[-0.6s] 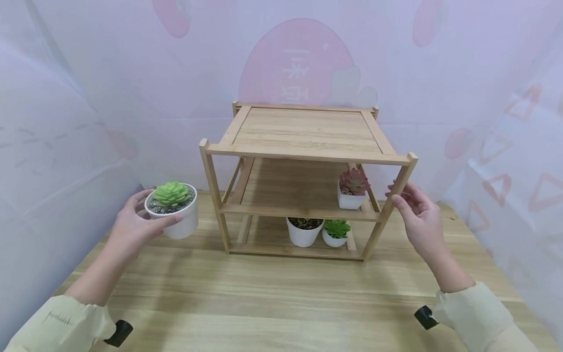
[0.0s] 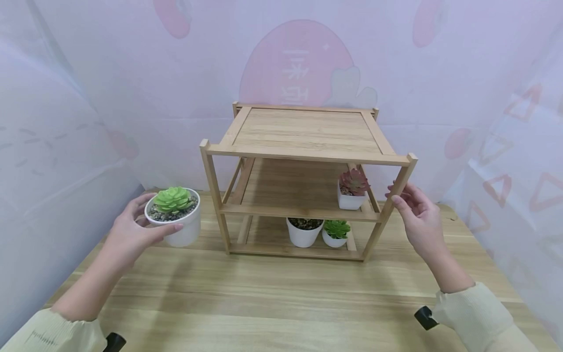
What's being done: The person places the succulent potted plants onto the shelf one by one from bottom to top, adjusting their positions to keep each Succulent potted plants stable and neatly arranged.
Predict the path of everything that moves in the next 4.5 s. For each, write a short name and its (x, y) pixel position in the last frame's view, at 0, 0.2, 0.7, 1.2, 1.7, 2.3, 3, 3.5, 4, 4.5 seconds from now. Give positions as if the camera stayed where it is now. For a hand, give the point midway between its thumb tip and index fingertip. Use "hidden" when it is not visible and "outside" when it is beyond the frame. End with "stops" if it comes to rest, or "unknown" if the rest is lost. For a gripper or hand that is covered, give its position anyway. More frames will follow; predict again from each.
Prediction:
green rosette succulent in a large round white pot: (176, 215) (177, 216) (186, 219) (198, 221) (213, 219) (242, 211) (271, 198) (280, 190) (285, 181) (290, 179)
left hand: (163, 207) (164, 208) (172, 212) (183, 212) (199, 211) (226, 201) (258, 187) (267, 177) (272, 166) (279, 165)

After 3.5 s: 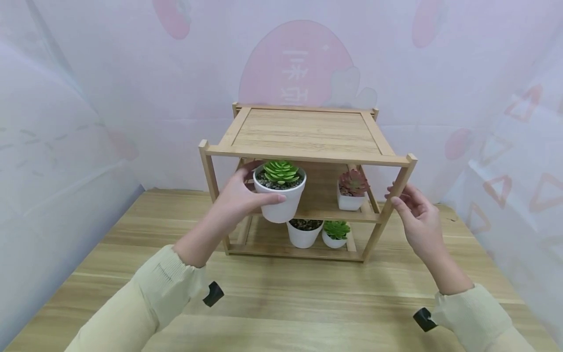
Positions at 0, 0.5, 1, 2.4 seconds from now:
green rosette succulent in a large round white pot: (280, 191) (285, 182) (290, 179) (294, 179)
left hand: (266, 178) (272, 166) (278, 165) (281, 168)

